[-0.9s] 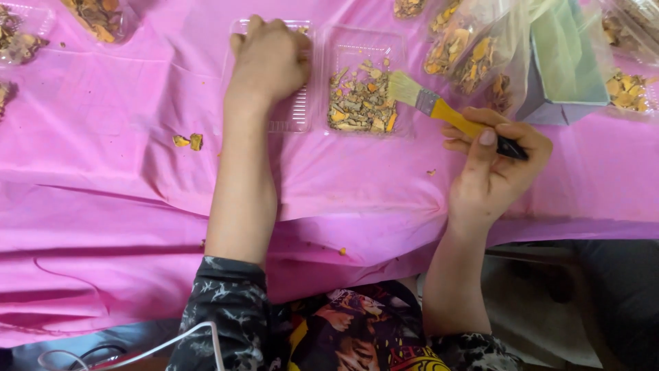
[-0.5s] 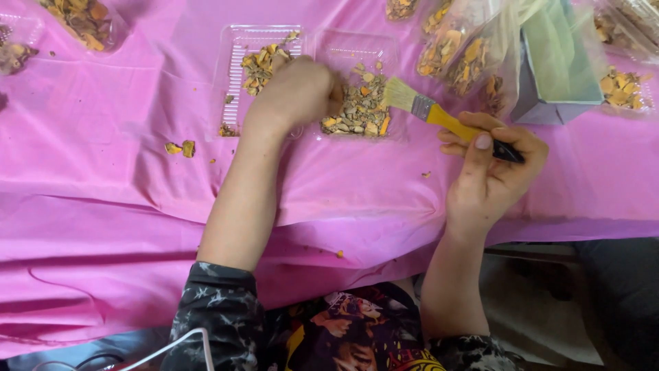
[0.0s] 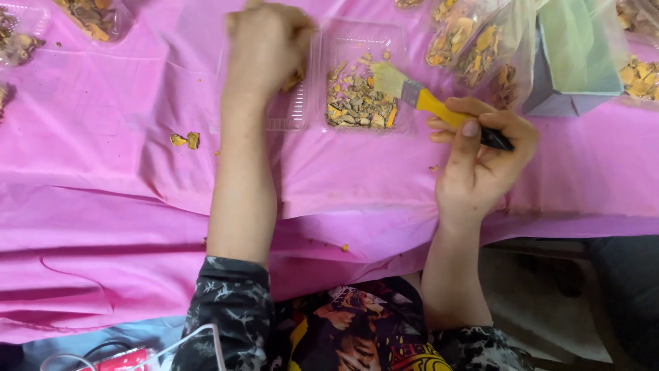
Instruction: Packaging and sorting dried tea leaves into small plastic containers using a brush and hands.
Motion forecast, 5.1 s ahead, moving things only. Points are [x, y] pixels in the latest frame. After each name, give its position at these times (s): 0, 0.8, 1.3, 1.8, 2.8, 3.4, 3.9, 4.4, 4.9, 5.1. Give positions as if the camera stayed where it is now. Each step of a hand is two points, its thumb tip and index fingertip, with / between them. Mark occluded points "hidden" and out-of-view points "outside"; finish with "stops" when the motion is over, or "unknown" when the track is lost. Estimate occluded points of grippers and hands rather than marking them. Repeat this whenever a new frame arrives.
yellow-handled paintbrush: [439, 107] [447, 102] [433, 108] [474, 112] [456, 98] [457, 114] [467, 115] [456, 100] [451, 110] [459, 113]
dried orange leaf piece: hidden [358, 70] [343, 46] hidden hidden hidden hidden hidden hidden hidden
left hand: [302, 34]/[298, 51] [342, 76]/[329, 84] [332, 51]/[349, 52] [391, 111]/[382, 85] [377, 63]/[385, 66] [376, 110]/[382, 85] [370, 108]/[375, 112] [365, 66]/[376, 73] [337, 86]/[335, 45] [353, 132]/[368, 104]
right hand: [474, 121]/[490, 118] [485, 128]/[504, 123] [467, 121]/[482, 116] [520, 127]/[535, 125] [497, 125]/[512, 121] [497, 127]/[512, 127] [507, 125]/[524, 125] [497, 124]/[514, 121] [486, 124]/[502, 120] [496, 126]/[514, 123]

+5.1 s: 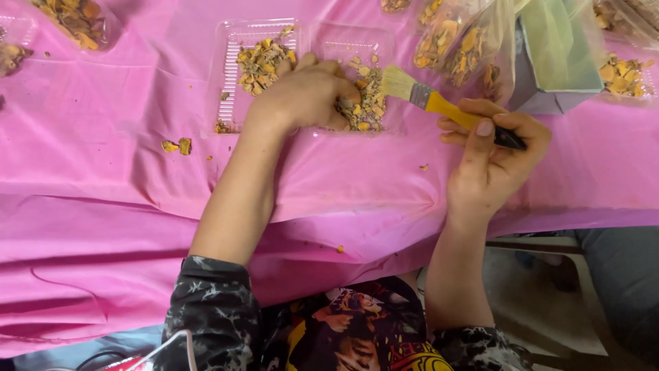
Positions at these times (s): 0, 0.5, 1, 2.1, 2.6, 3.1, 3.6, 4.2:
yellow-handled paintbrush: [449, 109] [453, 111] [447, 111] [439, 108] [399, 113] [412, 106] [429, 100] [418, 100]
left hand: [346, 132]/[360, 104] [354, 106]/[344, 93] [363, 91]/[341, 101] [368, 103]/[363, 73] [367, 48]/[369, 61] [315, 25]/[313, 41] [378, 113]/[365, 76] [364, 52]/[368, 64]
right hand: [485, 120]/[502, 118] [494, 124]/[510, 121] [487, 119]/[502, 119] [473, 122]/[486, 120] [422, 122]/[431, 119] [441, 127]/[453, 123] [456, 122]/[463, 118] [447, 129]/[457, 120]

